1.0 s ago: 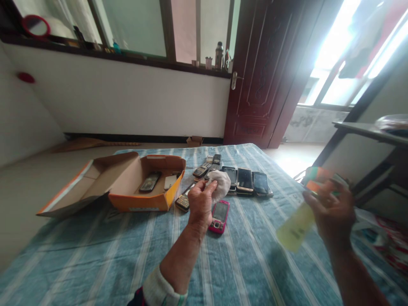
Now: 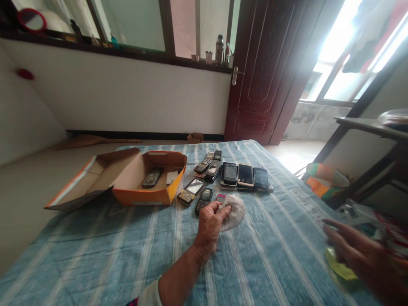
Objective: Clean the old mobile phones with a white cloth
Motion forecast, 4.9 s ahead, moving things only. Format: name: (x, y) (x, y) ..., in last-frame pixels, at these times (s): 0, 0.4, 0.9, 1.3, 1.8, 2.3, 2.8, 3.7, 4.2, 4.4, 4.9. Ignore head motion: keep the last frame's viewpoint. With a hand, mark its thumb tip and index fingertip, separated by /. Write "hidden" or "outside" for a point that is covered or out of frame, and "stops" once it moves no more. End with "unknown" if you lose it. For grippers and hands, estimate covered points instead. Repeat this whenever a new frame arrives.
white cloth: (233, 212) (235, 217) (232, 209) (234, 207) (241, 199) (225, 203) (220, 207) (218, 201) (217, 201) (220, 197) (225, 203)
pink mobile phone: (221, 201) (221, 201) (221, 201) (221, 201) (221, 201) (221, 211) (218, 208) (217, 210) (216, 208) (218, 208) (219, 207)
left hand: (232, 206)/(229, 208) (235, 211)/(232, 215) (233, 211)/(231, 207) (233, 215)/(226, 208) (228, 213)/(222, 207) (228, 221)/(217, 205) (219, 222)/(214, 202) (219, 220)/(214, 197) (219, 219)/(211, 195) stops

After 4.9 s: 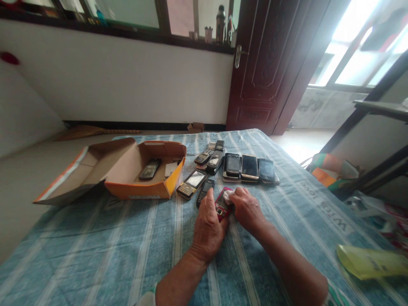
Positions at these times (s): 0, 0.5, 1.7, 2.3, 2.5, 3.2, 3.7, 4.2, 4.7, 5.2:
white cloth: (228, 196) (229, 200) (224, 213) (229, 202) (226, 202) (236, 193) (232, 191) (231, 196) (228, 200) (229, 197)
pink mobile phone: (222, 205) (223, 204) (225, 203) (227, 204) (227, 203) (227, 201) (237, 207) (236, 211) stops
left hand: (222, 212)/(212, 188) (223, 211)/(214, 188) (221, 216)/(214, 191) (226, 216)/(218, 192) (227, 213)/(218, 192) (224, 209)/(216, 192) (228, 212)/(226, 190) (227, 216)/(220, 193) stops
right hand: (234, 200)/(230, 206) (235, 203)/(229, 208) (231, 219)/(228, 224) (237, 206)/(231, 210) (234, 206)/(229, 212) (243, 196)/(237, 199) (240, 194)/(233, 196) (240, 199)/(235, 206) (237, 203)/(232, 209) (237, 201)/(232, 208)

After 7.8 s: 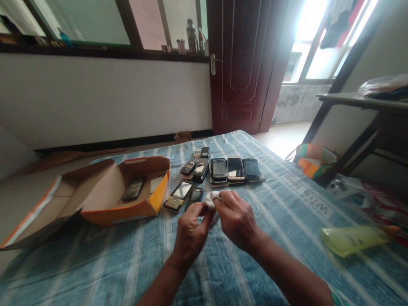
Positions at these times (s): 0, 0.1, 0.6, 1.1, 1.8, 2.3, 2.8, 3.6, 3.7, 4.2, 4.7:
white cloth: (212, 201) (219, 194) (216, 198) (222, 191) (201, 214) (216, 206) (207, 214) (219, 203) (225, 198) (227, 203) (233, 187)
pink mobile phone: (207, 212) (209, 207) (209, 212) (210, 209) (201, 229) (205, 222) (200, 227) (208, 220) (210, 218) (219, 207) (218, 206)
left hand: (212, 210)/(213, 210) (213, 210)/(213, 207) (208, 209)/(210, 205) (201, 208)/(202, 204) (200, 228)/(204, 223) (200, 230)/(204, 224) (201, 230)/(204, 228) (201, 231)/(205, 226) (201, 231)/(205, 226) (220, 210)/(219, 216) (221, 201)/(223, 201)
right hand: (218, 206)/(213, 211) (224, 199)/(219, 206) (225, 207)/(218, 210) (227, 197)/(220, 200) (207, 220)/(205, 225) (218, 210)/(218, 216) (210, 219)/(212, 227) (226, 204)/(224, 213) (233, 204)/(230, 212) (233, 208)/(227, 209) (237, 193)/(230, 191)

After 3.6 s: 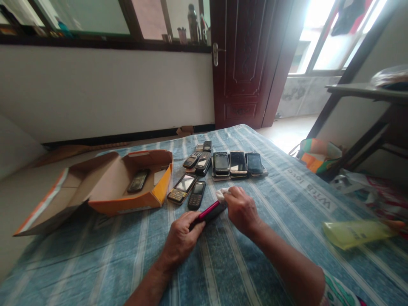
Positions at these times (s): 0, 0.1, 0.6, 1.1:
white cloth: (221, 196) (227, 191) (229, 196) (235, 180)
pink mobile phone: (210, 212) (212, 210) (221, 199) (220, 198)
left hand: (204, 222)/(207, 217) (204, 222)/(207, 218) (222, 202)/(221, 208) (223, 193)/(225, 194)
right hand: (227, 197)/(226, 205) (234, 197)/(231, 204) (234, 200)/(228, 202) (238, 186)/(231, 184)

